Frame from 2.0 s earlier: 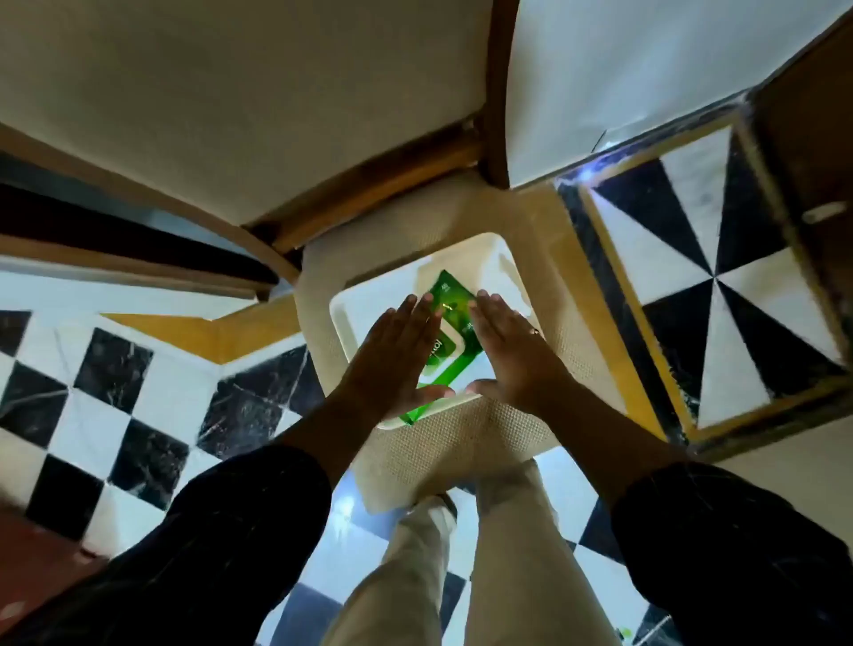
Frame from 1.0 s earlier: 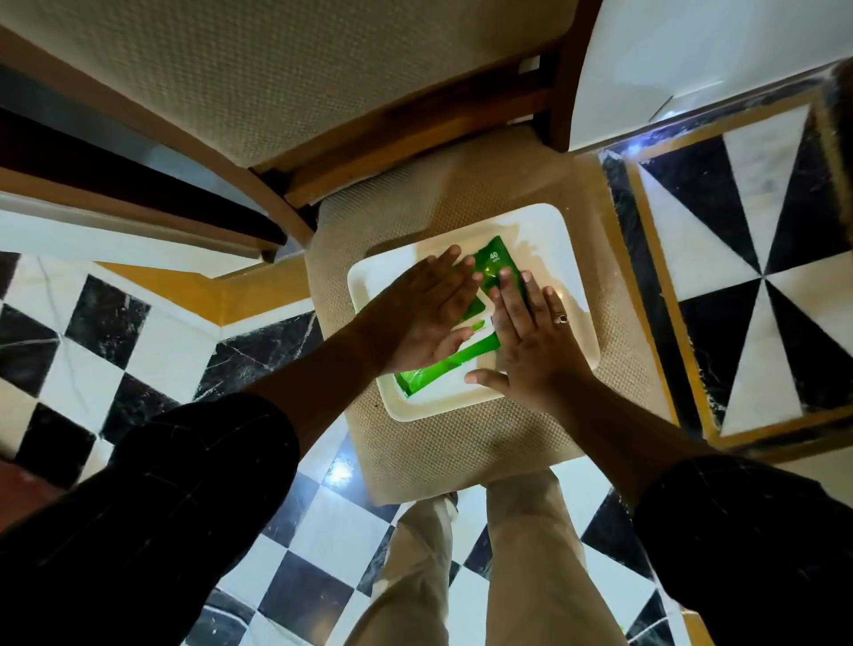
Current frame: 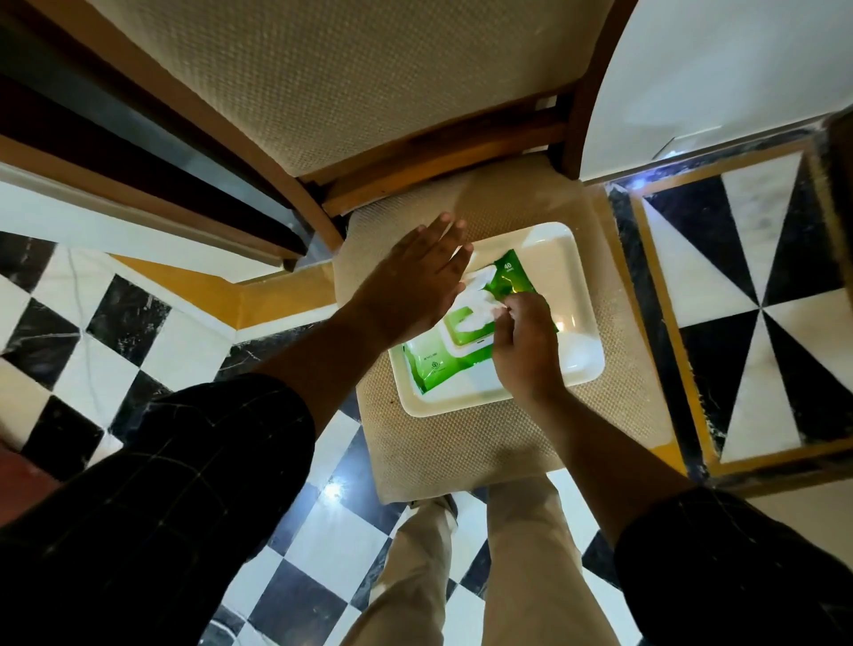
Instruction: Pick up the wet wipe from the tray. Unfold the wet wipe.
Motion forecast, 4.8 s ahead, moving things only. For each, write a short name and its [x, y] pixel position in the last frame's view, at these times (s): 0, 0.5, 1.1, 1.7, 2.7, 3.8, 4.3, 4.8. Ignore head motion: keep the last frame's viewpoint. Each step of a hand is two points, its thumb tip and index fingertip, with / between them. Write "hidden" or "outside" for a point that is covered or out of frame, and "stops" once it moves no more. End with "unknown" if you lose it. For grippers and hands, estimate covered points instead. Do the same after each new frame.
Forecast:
white wet wipe: [490, 309] [573, 294] [576, 323] [799, 467] hidden hidden hidden hidden
green wet wipes pack with flip lid: [464, 326] [474, 322] [477, 318] [524, 535] hidden hidden hidden hidden
left hand: [461, 281]/[463, 244] [461, 306]/[461, 260] [499, 378]/[481, 307] [735, 439]/[721, 441] unknown
right hand: [503, 311]/[504, 308] [599, 303]/[595, 298] [606, 322]/[600, 322] outside unknown

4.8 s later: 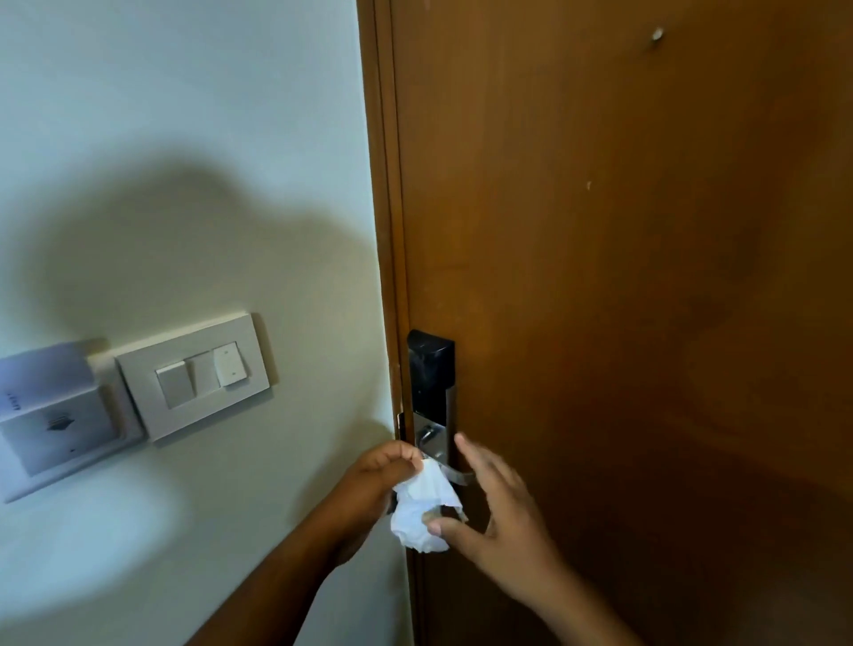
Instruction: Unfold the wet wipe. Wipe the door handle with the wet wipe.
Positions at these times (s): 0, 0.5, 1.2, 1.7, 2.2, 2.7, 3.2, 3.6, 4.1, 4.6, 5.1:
white wet wipe: [422, 506] [418, 485] [429, 504] [433, 473] [416, 462] [419, 437] [416, 434] [434, 461] [465, 478] [447, 477] [420, 424]
left hand: [423, 457]/[426, 471] [426, 462]/[417, 416] [416, 441]/[403, 465] [414, 428]/[409, 443] [404, 395]/[389, 367] [490, 330]/[455, 256] stops
right hand: [428, 520]/[454, 433] [462, 436]/[450, 463] [473, 459]/[471, 475] [465, 451]/[475, 464] [425, 502]/[437, 474] [410, 445]/[425, 450] [405, 436]/[422, 445] [432, 471]/[451, 473] [421, 433]/[430, 443] [442, 477]/[461, 478] [417, 426]/[427, 441]

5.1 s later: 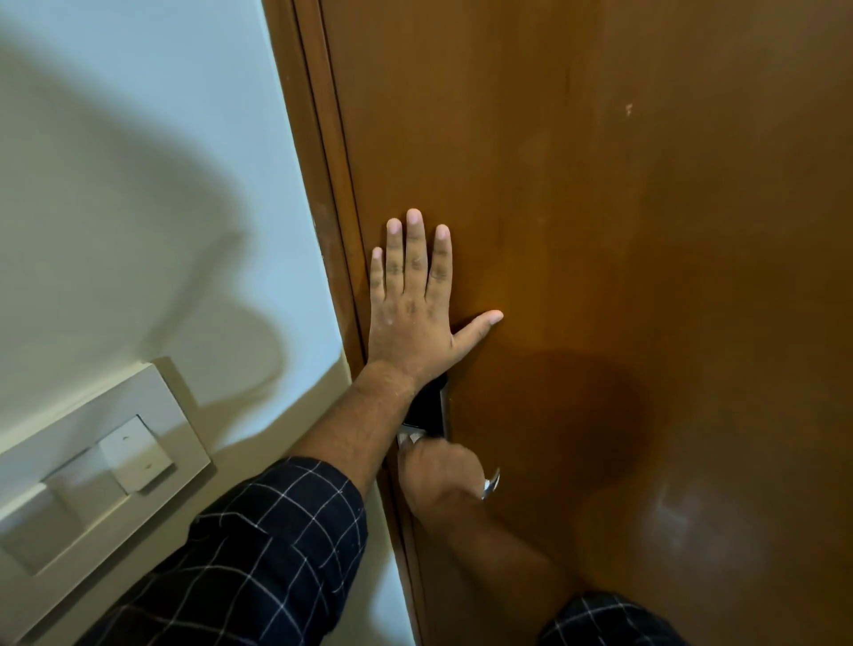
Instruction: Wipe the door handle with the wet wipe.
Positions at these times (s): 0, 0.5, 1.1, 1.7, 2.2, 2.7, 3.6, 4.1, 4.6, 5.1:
white wet wipe: [411, 438] [484, 491] [496, 443] [420, 440] [425, 466] [487, 487] [406, 462] [423, 484] [395, 478] [474, 496]
right hand: [410, 443]/[421, 455] [497, 494]/[481, 472] [490, 408]/[493, 417] [406, 452]/[424, 461] [440, 488]/[425, 470] [509, 477]/[501, 470] [421, 495]/[395, 447] [456, 498]/[422, 443] [428, 482]/[426, 461] [497, 493]/[489, 476]

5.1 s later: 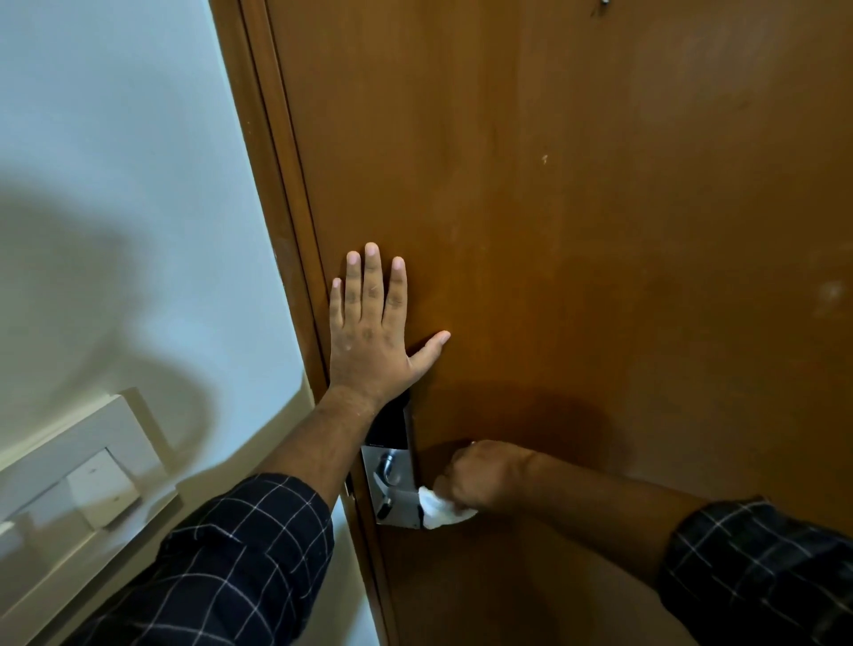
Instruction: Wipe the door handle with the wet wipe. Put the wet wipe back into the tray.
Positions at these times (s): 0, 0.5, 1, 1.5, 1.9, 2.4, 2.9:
white wet wipe: [441, 509] [489, 496] outside outside hidden hidden hidden
left hand: [442, 330]/[393, 257] [436, 362]/[394, 302] outside outside unknown
right hand: [463, 503]/[454, 488] [495, 496]/[505, 501] outside outside unknown

